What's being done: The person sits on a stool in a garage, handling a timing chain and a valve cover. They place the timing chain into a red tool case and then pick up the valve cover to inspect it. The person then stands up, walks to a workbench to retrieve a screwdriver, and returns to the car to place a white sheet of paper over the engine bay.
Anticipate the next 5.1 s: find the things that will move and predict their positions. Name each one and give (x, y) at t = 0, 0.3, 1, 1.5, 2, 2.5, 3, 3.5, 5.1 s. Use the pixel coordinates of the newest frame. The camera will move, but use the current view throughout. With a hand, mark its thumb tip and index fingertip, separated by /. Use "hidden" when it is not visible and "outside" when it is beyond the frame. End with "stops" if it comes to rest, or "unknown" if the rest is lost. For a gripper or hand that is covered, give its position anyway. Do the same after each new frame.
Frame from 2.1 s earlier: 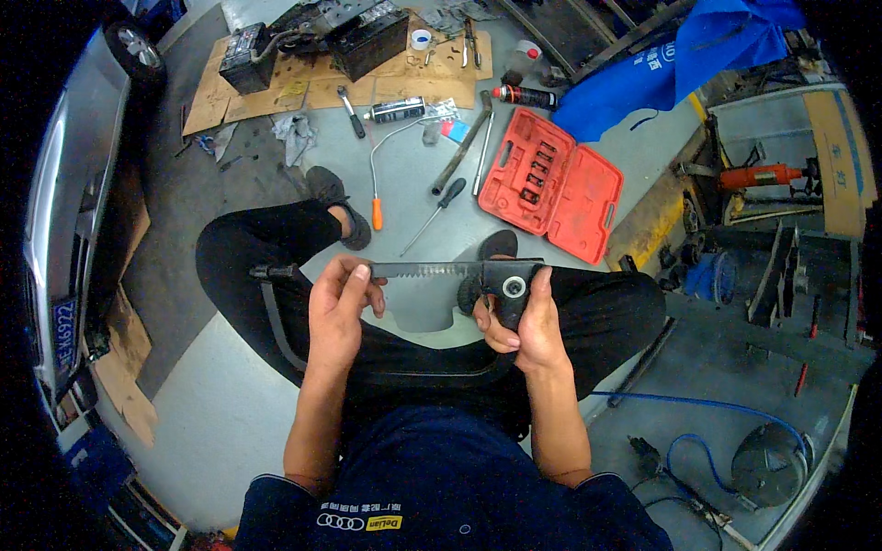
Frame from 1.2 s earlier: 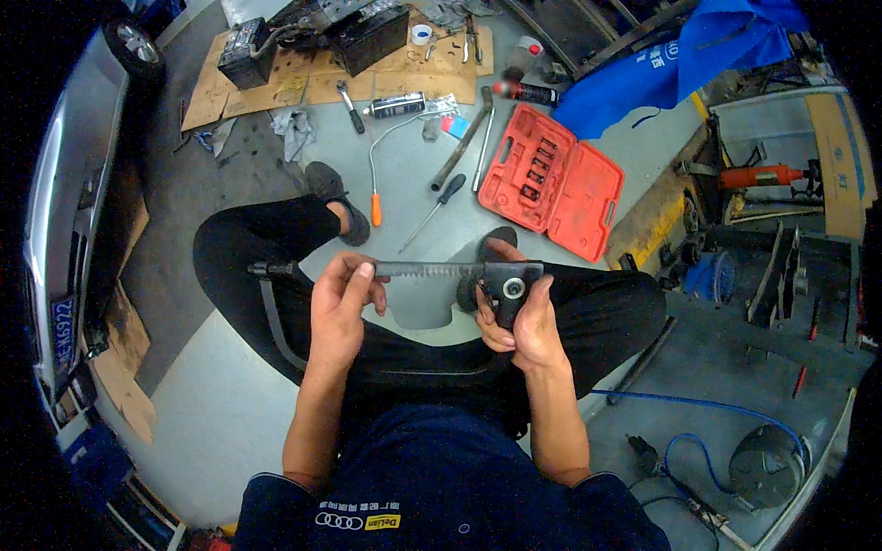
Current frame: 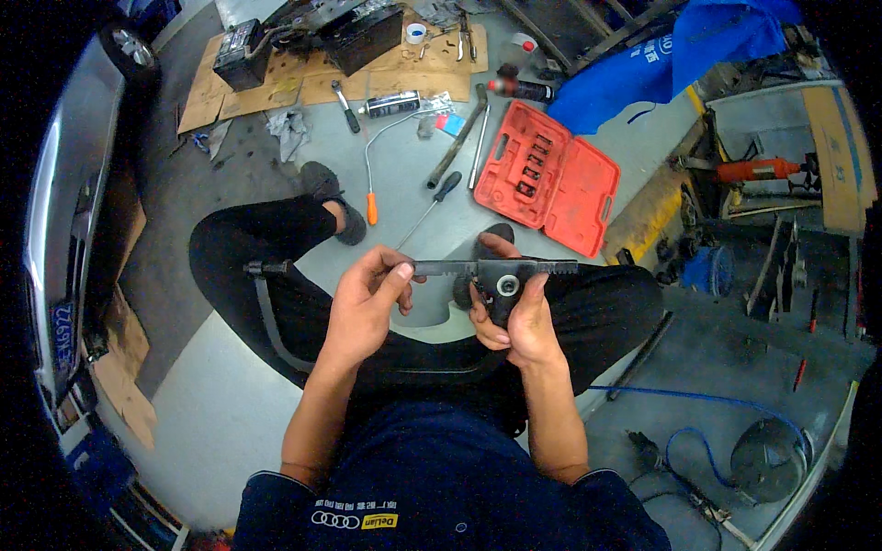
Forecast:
left hand: (408, 266)/(411, 273) (386, 263)/(392, 271) (373, 263)/(382, 270) (417, 272)/(423, 276) (457, 277)/(458, 281) (449, 275)/(454, 276) (468, 273)/(469, 276) (472, 276)/(470, 277) (407, 269)/(407, 275)
right hand: (551, 265)/(487, 241) (551, 265)/(485, 240) (488, 281)/(483, 248) (480, 294)/(484, 255) (482, 292)/(482, 263) (476, 299)/(482, 269) (479, 298)/(486, 263) (476, 298)/(482, 267) (474, 295)/(487, 244)

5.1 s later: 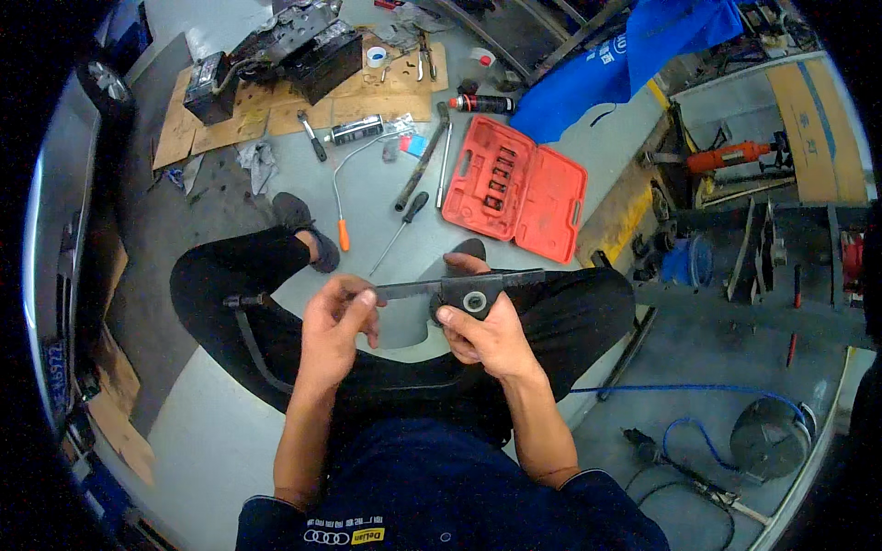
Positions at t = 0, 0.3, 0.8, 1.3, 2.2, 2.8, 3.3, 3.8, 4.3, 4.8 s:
black C-shaped valve spring compressor: (458, 292) (470, 292) (413, 302) (397, 311) (394, 336) (396, 332) (396, 321) (410, 309) (436, 308) (446, 284)
left hand: (374, 292)/(375, 298) (381, 283)/(388, 284) (407, 241)/(426, 246) (364, 260)/(377, 261) (362, 263)/(371, 266) (368, 278)/(378, 282) (368, 280)/(387, 287) (379, 284)/(395, 285) (337, 273)/(345, 268) (336, 270)/(341, 265)
right hand: (439, 312)/(450, 262) (453, 322)/(482, 253) (425, 349)/(459, 264) (401, 340)/(430, 274) (397, 364)/(428, 302) (400, 356)/(432, 302) (397, 346)/(428, 289) (405, 326)/(427, 280) (417, 319)/(438, 281) (435, 297)/(454, 268)

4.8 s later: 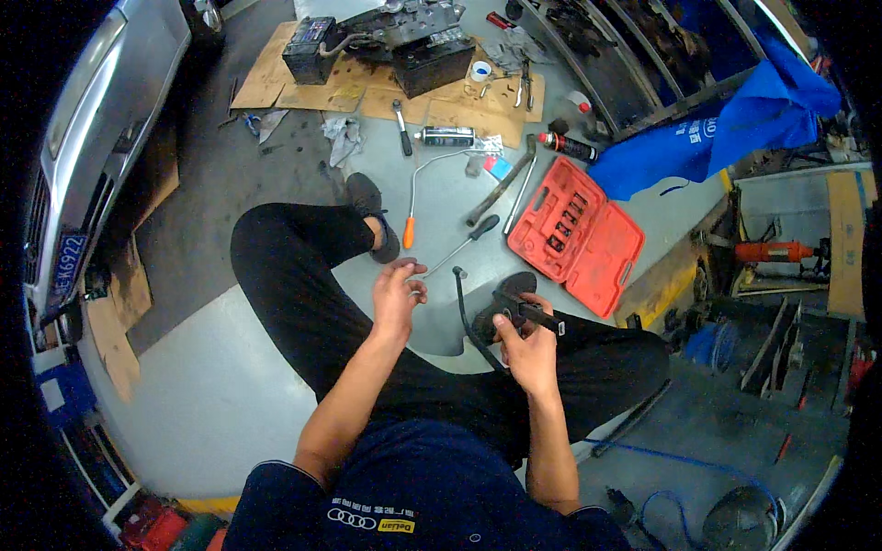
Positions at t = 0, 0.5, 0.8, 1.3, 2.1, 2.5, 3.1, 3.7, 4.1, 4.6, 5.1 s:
black C-shaped valve spring compressor: (513, 310) (505, 314) (503, 322) (534, 325) (591, 342) (588, 341) (587, 335) (586, 321) (601, 327) (610, 318) (568, 264)
left hand: (410, 266)/(414, 262) (529, 321)/(511, 265) (504, 302)/(490, 267) (417, 238)/(421, 236) (440, 310)/(437, 283) (436, 300)/(429, 286) (442, 302)/(434, 272) (432, 289)/(427, 280) (418, 209)/(441, 214) (541, 109)/(531, 109) (510, 108)/(505, 110)
right hand: (499, 319)/(523, 297) (488, 325)/(518, 299) (488, 328)/(514, 302) (552, 349)/(562, 314) (619, 369)/(611, 328) (612, 370)/(604, 327) (604, 355)/(600, 319) (583, 335)/(600, 294) (623, 347)/(607, 323) (634, 337)/(611, 321) (600, 277)/(589, 259)

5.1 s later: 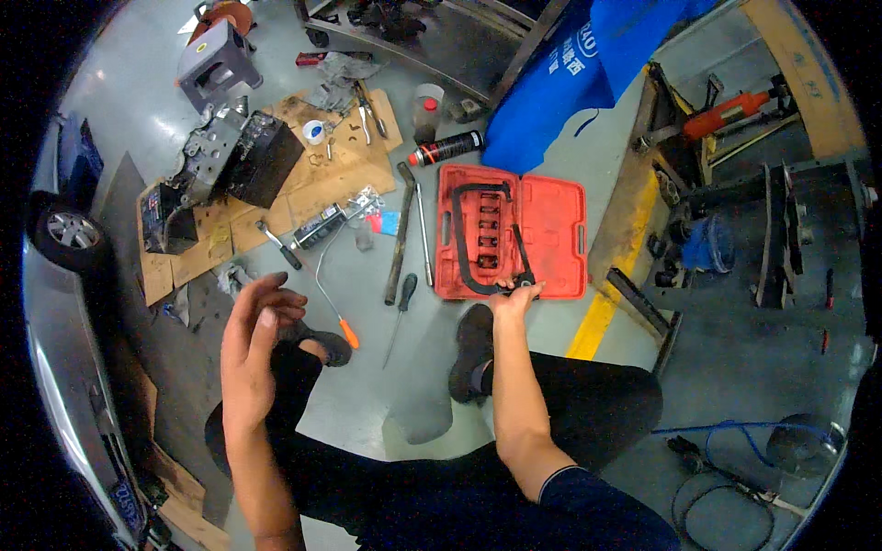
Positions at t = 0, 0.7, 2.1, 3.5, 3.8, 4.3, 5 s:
black C-shaped valve spring compressor: (504, 285) (498, 196) (485, 263) (486, 275) (471, 273) (488, 270) (487, 244)
left hand: (270, 309)/(283, 281) (263, 324)/(275, 288) (274, 317)/(282, 294) (270, 326)/(274, 294) (283, 351)/(267, 311) (296, 362)/(271, 330) (218, 369)/(215, 363)
right hand: (545, 277)/(523, 267) (501, 213)/(514, 208) (467, 290)/(480, 266) (452, 304)/(483, 283) (443, 310)/(469, 286) (449, 297)/(468, 273) (377, 324)/(378, 307)

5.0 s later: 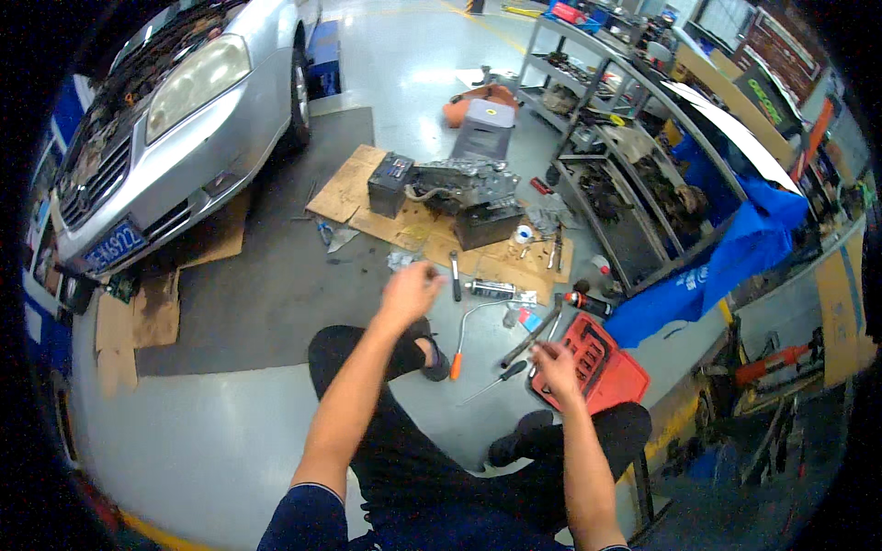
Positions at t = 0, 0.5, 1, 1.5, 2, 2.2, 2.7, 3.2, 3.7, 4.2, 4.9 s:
crumpled grey rag: (401, 259) (401, 259) (401, 259) (448, 313) (480, 314) stops
left hand: (443, 282)/(433, 279) (401, 288)/(393, 271) (398, 300)/(386, 290) (441, 290)/(431, 289) (322, 333)/(311, 339) (256, 328)/(254, 332) (292, 221)/(296, 226) (202, 228)/(196, 234) (263, 106)/(260, 113) (340, 63)/(339, 67) (404, 120)/(392, 129)
right hand: (534, 350)/(534, 345) (527, 335)/(535, 327) (488, 356)/(495, 343) (499, 327)/(503, 331) (512, 385)/(507, 392) (582, 354)/(577, 361) (571, 317)/(563, 328) (484, 200)/(476, 211) (481, 151)/(473, 159) (423, 177)/(417, 189) (475, 171)/(473, 184)

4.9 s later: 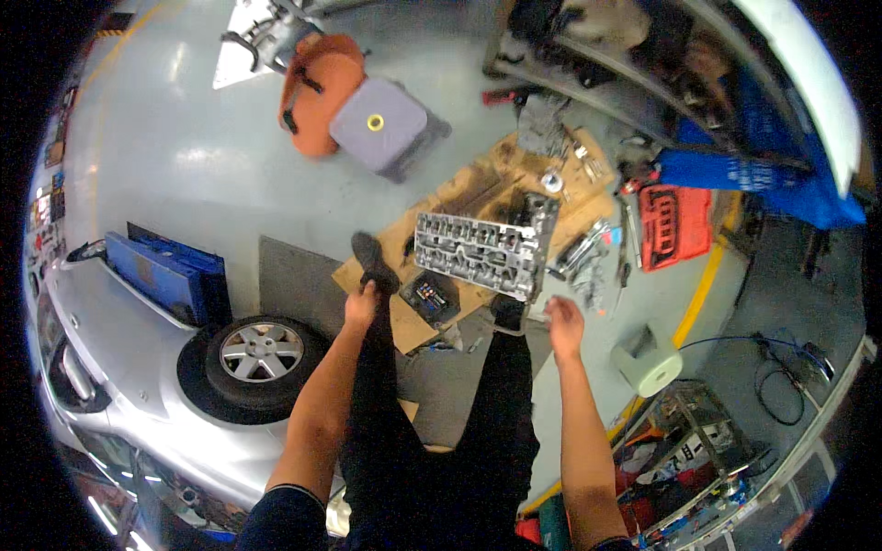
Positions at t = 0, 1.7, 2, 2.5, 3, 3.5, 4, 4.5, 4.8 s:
aluminium engine cylinder head: (481, 252) (487, 256) (489, 261) (471, 277) (381, 337) (292, 346) (313, 354) (299, 351) (302, 347)
left hand: (375, 276)/(374, 282) (417, 214)/(434, 227) (419, 224)/(432, 229) (385, 231)/(401, 238) (250, 308)/(269, 301) (205, 332)/(223, 321) (225, 347)/(241, 339) (215, 343)/(233, 334) (220, 350)/(237, 342)
right hand: (553, 305)/(556, 303) (543, 251)/(562, 254) (566, 247)/(564, 254) (565, 266)/(555, 276) (530, 320)/(505, 319) (390, 310)/(398, 315) (410, 305)/(421, 315) (390, 303)/(407, 316) (370, 281)/(395, 295)

